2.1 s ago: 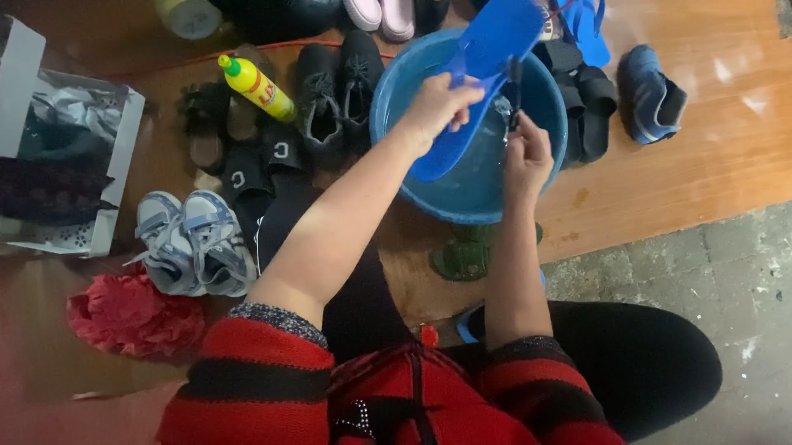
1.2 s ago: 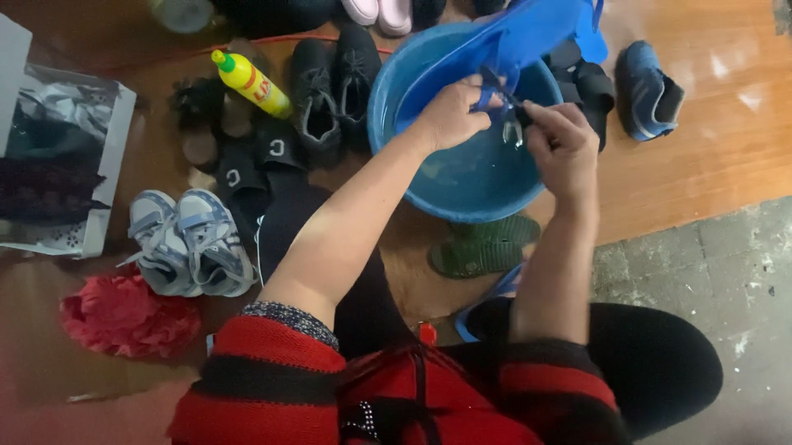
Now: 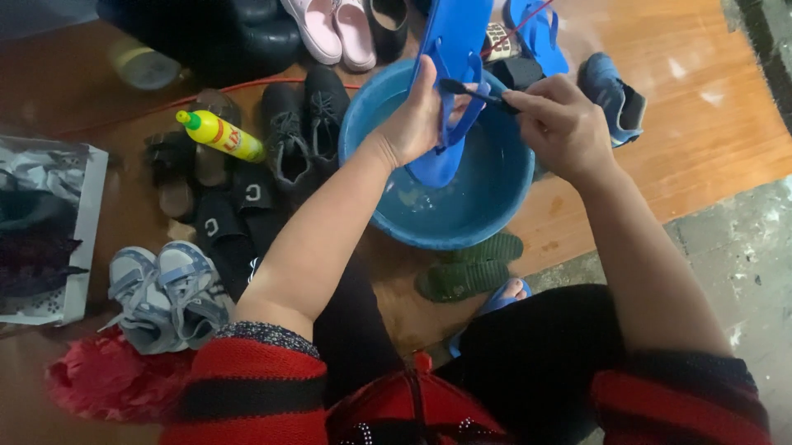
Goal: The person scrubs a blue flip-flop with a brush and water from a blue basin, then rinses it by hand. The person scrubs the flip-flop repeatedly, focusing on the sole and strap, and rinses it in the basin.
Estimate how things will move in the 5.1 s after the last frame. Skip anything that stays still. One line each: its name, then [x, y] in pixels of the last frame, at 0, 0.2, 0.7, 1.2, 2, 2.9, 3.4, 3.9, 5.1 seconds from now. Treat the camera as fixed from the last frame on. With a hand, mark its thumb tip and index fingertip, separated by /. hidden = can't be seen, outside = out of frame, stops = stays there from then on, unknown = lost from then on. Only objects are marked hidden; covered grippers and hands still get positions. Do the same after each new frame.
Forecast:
blue flip-flop: [450, 74] [439, 75] [442, 76] [420, 76] [425, 74] [428, 68] [432, 62] [443, 68] [442, 72]
dark toothbrush: [483, 96] [494, 116] [471, 132] [471, 131] [469, 130] [498, 93] [500, 85] [496, 80] [489, 91]
left hand: [428, 67]/[481, 69] [390, 49]/[482, 68] [399, 54]/[480, 65] [406, 58]/[456, 57] [403, 59]/[459, 62] [384, 50]/[459, 59] [401, 53]/[460, 69] [411, 61]/[472, 73] [411, 62]/[471, 80]
right hand: [525, 107]/[509, 97] [520, 123]/[504, 112] [509, 134]/[496, 126] [513, 136]/[497, 129] [507, 139]/[494, 131] [532, 115]/[524, 100] [533, 110]/[519, 96] [528, 110]/[514, 95] [521, 117]/[510, 99]

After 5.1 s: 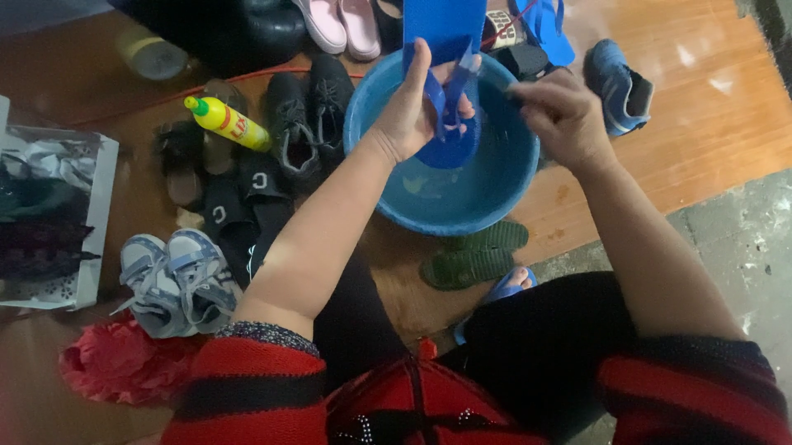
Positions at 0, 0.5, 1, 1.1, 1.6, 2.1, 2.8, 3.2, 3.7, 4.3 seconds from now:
blue flip-flop: [445, 62] [436, 60] [430, 61] [430, 62] [420, 65] [415, 67] [437, 64] [433, 62] [427, 57] [439, 70]
dark toothbrush: [494, 82] [492, 96] [484, 105] [498, 85] [483, 101] [479, 119] [458, 99] [465, 97] [474, 113] [495, 91]
left hand: [414, 52]/[475, 70] [430, 57]/[469, 62] [422, 51]/[465, 53] [427, 50]/[462, 48] [433, 56]/[459, 48] [432, 55]/[440, 37] [404, 51]/[467, 38] [402, 44]/[462, 34] [393, 41]/[452, 22] [415, 52]/[477, 48]
right hand: [527, 108]/[515, 89] [534, 107]/[523, 97] [532, 113]/[517, 101] [545, 95]/[530, 87] [526, 111]/[514, 95] [519, 126]/[502, 116] [495, 127]/[480, 109] [505, 119]/[493, 102] [524, 121]/[509, 109] [537, 110]/[525, 96]

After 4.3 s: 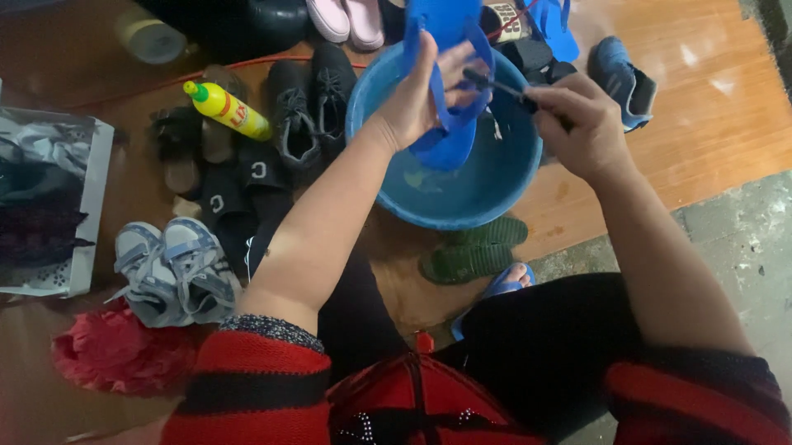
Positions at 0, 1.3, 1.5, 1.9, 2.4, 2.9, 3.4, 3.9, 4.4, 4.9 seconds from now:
blue flip-flop: [445, 64] [468, 75] [471, 76] [477, 79] [474, 87] [471, 67] [474, 79] stops
dark toothbrush: [500, 88] [491, 109] [504, 90] [493, 93] [495, 88] [497, 103] [497, 91] [492, 96] [497, 90] [490, 94]
left hand: [422, 45]/[483, 43] [471, 77]/[477, 88] [455, 79]/[478, 84] [437, 57]/[492, 76] [434, 57]/[487, 73] [428, 46]/[485, 59] [436, 64]/[489, 63] [432, 56]/[491, 66] [418, 45]/[487, 60] [426, 48]/[488, 59]
right hand: [542, 108]/[530, 93] [535, 120]/[517, 110] [545, 105]/[527, 95] [539, 111]/[523, 100] [542, 104]/[523, 93] [535, 114]/[514, 107] [540, 109]/[523, 98] [535, 114]/[518, 101] [541, 110]/[524, 94] [532, 110]/[518, 97]

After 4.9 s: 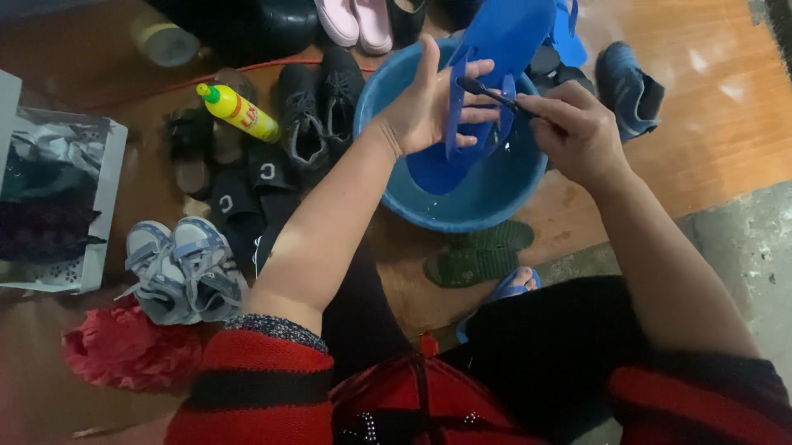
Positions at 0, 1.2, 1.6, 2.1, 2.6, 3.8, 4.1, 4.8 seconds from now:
blue flip-flop: [480, 82] [474, 83] [452, 72] [447, 70] [462, 79] [447, 75] [433, 62] [431, 63]
dark toothbrush: [496, 96] [486, 108] [495, 130] [506, 122] [507, 76] [500, 86] [484, 118] [488, 116]
left hand: [433, 50]/[494, 62] [420, 43]/[485, 50] [397, 30]/[456, 25] [425, 34]/[451, 23] [477, 86]/[475, 62] [461, 56]/[475, 46] [464, 56]/[464, 36] [443, 46]/[461, 42]
right hand: [538, 113]/[524, 99] [536, 124]/[518, 110] [535, 143]/[524, 127] [546, 135]/[529, 125] [537, 112]/[527, 91] [537, 117]/[528, 94] [527, 137]/[513, 120] [523, 140]/[507, 123]

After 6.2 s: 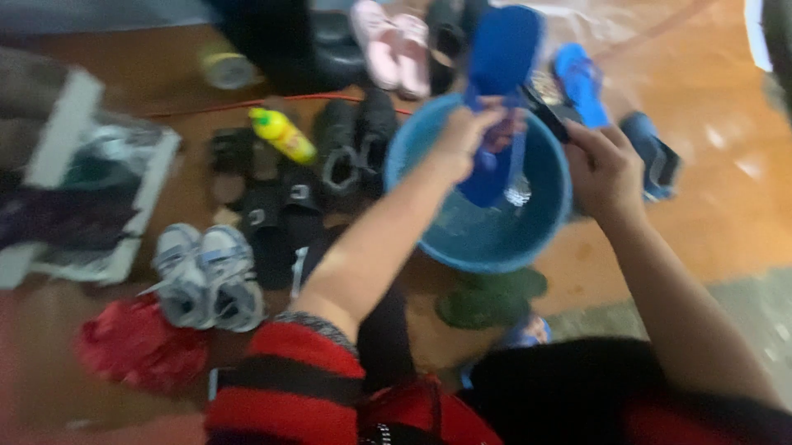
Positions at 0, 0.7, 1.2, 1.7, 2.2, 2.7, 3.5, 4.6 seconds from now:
blue flip-flop: [497, 101] [492, 83] [494, 80] [499, 91] [484, 97] [477, 111] [479, 102] [496, 105]
dark toothbrush: [544, 111] [547, 114] [545, 112] [549, 132] [538, 160] [532, 162] [510, 214] [546, 132]
left hand: [508, 109]/[513, 101] [516, 98]/[527, 80] [510, 67]/[530, 72] [519, 83]/[525, 76] [517, 96]/[504, 80] [508, 105]/[502, 89] [498, 102]/[492, 84] [505, 134]/[527, 101]
right hand: [574, 145]/[564, 129] [573, 150]/[571, 130] [574, 145]/[566, 125] [578, 158]/[575, 144] [569, 184]/[561, 167] [560, 185]/[552, 168] [519, 227]/[513, 221] [569, 160]/[563, 140]

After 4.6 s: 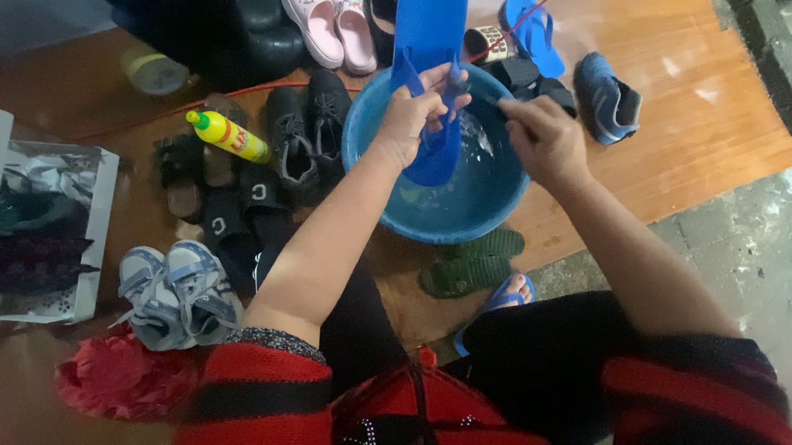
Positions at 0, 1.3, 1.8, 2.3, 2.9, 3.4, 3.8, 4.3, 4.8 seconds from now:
blue flip-flop: [428, 77] [413, 87] [410, 86] [423, 77] [462, 94] [452, 84] [451, 69] [452, 61] [458, 70]
dark toothbrush: [485, 96] [476, 115] [462, 141] [478, 132] [486, 104] [499, 94] [488, 114] [490, 167] [520, 168]
left hand: [443, 107]/[459, 67] [434, 97]/[433, 58] [431, 106]/[434, 58] [394, 53]/[444, 46] [482, 154]/[485, 109] [474, 149]/[479, 108] [464, 140]/[471, 95] [452, 137]/[472, 94] [452, 148]/[475, 106]
right hand: [513, 122]/[503, 103] [515, 133]/[504, 121] [501, 155]/[488, 139] [507, 148]/[492, 133] [526, 120]/[517, 109] [538, 114]/[528, 99] [525, 131]/[512, 117] [506, 177]/[487, 170] [537, 174]/[525, 166]

